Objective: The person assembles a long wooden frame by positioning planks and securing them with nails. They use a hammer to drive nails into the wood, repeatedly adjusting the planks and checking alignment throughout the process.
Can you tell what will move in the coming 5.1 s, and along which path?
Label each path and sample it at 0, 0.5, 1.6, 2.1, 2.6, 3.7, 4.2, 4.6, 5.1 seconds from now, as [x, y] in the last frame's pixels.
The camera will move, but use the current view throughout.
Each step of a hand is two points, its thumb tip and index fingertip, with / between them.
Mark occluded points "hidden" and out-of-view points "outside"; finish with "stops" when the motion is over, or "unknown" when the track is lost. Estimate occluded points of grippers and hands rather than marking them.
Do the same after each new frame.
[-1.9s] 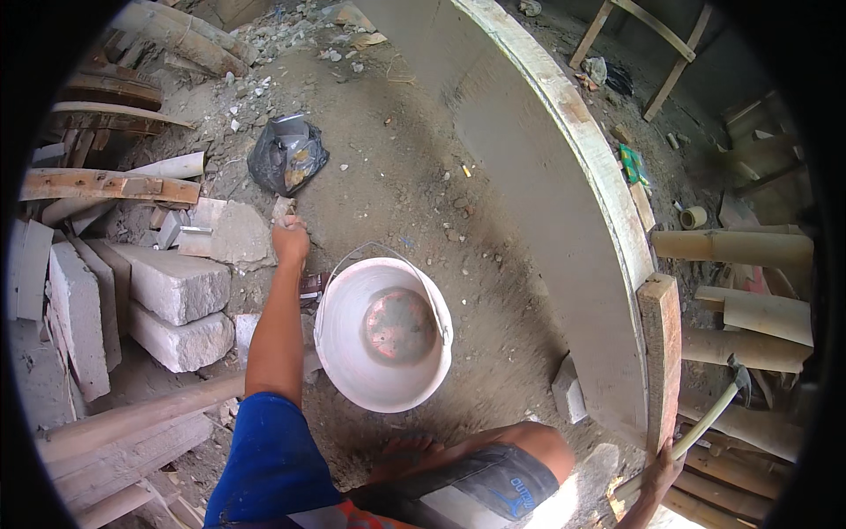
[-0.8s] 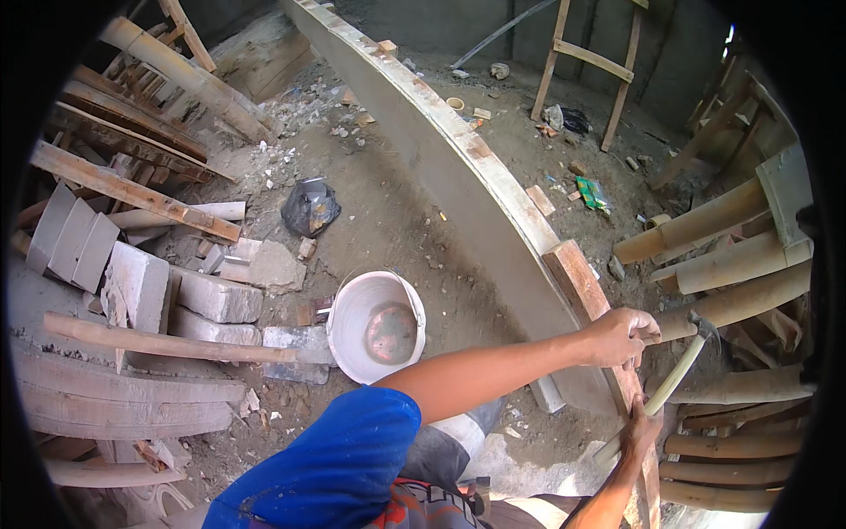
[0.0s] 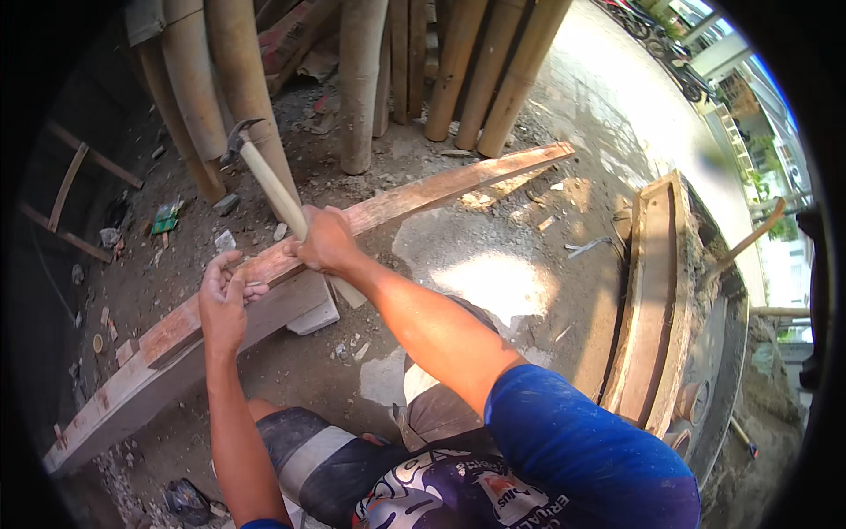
claw hammer with wooden handle: [280, 198] [275, 208] [282, 199] [289, 195] [312, 269] [425, 174] [355, 222] [343, 293] [340, 294]
metal nail: [238, 266] hidden [221, 285] [237, 282] [245, 280] [247, 276] [250, 273] [249, 273] [243, 269]
left hand: [238, 272]/[239, 254] [234, 272]/[234, 270] [232, 289]/[225, 289] [240, 291]/[234, 289] [242, 287]/[238, 287] [243, 282]/[237, 284] [241, 283]/[237, 281] [244, 284]/[237, 280] [238, 273]/[231, 270]
right hand: [290, 248]/[305, 227] [285, 247]/[293, 231] [289, 250]/[305, 226] [308, 264]/[323, 244] [362, 350]/[379, 327] [370, 340]/[398, 316] [362, 301]/[381, 287] [354, 335]/[372, 321] [350, 330]/[367, 321]

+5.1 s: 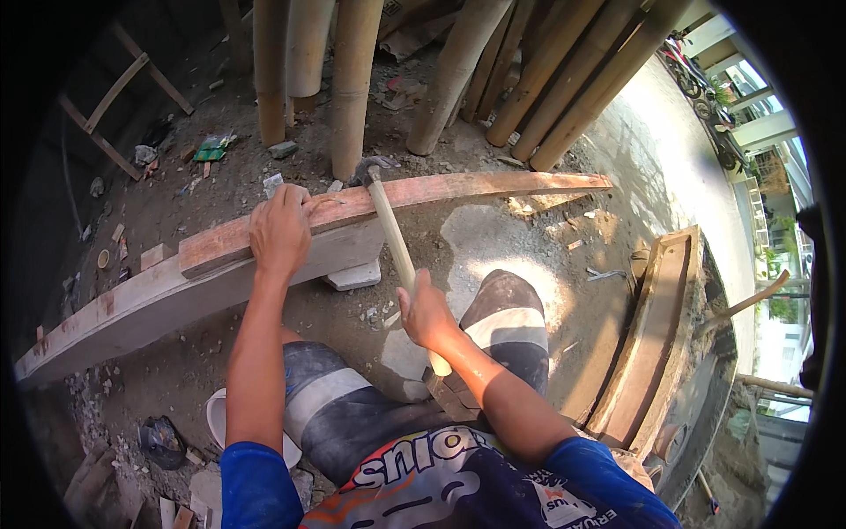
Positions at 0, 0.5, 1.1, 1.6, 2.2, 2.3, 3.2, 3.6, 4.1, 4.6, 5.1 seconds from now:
claw hammer with wooden handle: [399, 254] [397, 251] [400, 251] [388, 242] [439, 194] [516, 162] [409, 256] [403, 228] [383, 257] [371, 251] [394, 248]
metal nail: [315, 204] [286, 187] [292, 219] [296, 219] [292, 216] [295, 215] [302, 214] [301, 213] [298, 211] [289, 213] [288, 209]
left hand: [309, 207]/[302, 202] [279, 199]/[274, 196] [281, 226]/[274, 221] [280, 223]/[275, 218] [278, 222]/[276, 217] [277, 222]/[274, 216] [281, 222]/[274, 218] [278, 222]/[273, 218] [275, 220]/[271, 215] [273, 212]/[268, 211] [272, 211]/[266, 208]
right hand: [401, 290]/[417, 286] [402, 290]/[418, 286] [403, 291]/[419, 280] [413, 309]/[432, 294] [426, 287]/[449, 275] [441, 283]/[461, 270] [414, 302]/[431, 290] [414, 306]/[431, 292] [402, 308]/[420, 296] [398, 305]/[416, 292] [409, 304]/[427, 294]

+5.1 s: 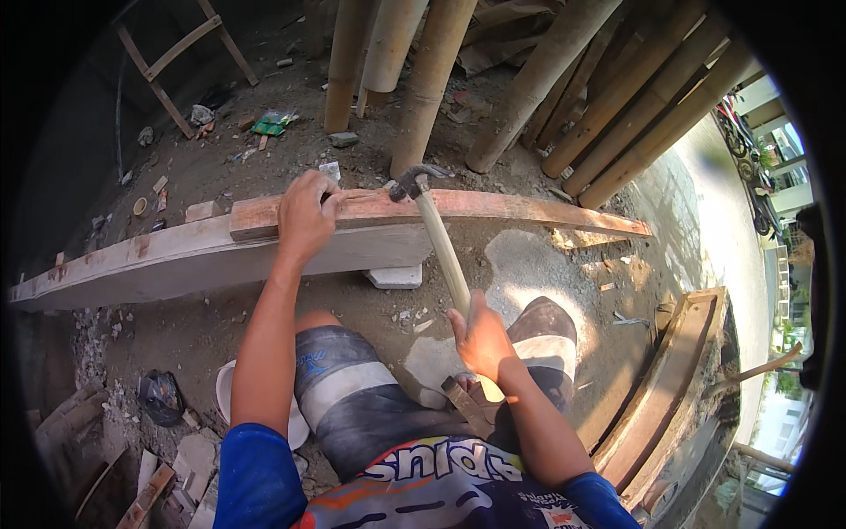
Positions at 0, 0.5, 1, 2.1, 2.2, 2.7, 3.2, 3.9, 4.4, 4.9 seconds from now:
claw hammer with wooden handle: [446, 257] [439, 257] [439, 259] [396, 217] [376, 202] [314, 184] [348, 217] [388, 267] [393, 166] [316, 229]
metal nail: [348, 197] [278, 173] [241, 204] [234, 196] [237, 196] [241, 198] [244, 201] [245, 232] stops
left hand: [333, 195]/[328, 191] [260, 171]/[264, 164] [226, 181]/[232, 181] [244, 194]/[248, 200] [247, 195]/[250, 200] [256, 198]/[253, 198] [258, 201]/[254, 197] [226, 214]/[205, 201] [222, 212]/[210, 214] [224, 209]/[212, 209]
right hand: [450, 314]/[469, 307] [439, 305]/[457, 298] [438, 305]/[456, 298] [412, 302]/[429, 284] [400, 297]/[418, 273] [367, 270]/[393, 235] [391, 297]/[416, 278] [411, 321]/[430, 308] [405, 303]/[425, 279] [373, 318]/[389, 288]

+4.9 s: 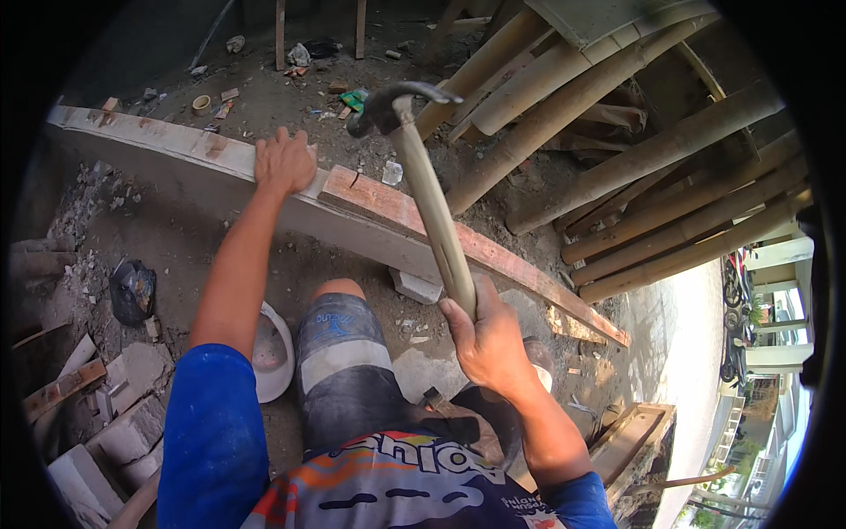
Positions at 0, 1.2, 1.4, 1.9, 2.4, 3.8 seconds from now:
claw hammer with wooden handle: [435, 214] [666, 238] [697, 330] [728, 303] [731, 284] [452, 254]
right hand: [449, 303]/[467, 287] [566, 292]/[563, 288] [659, 301]/[643, 286] [753, 284]/[718, 287] [772, 270]/[738, 274] [442, 308]/[454, 303]

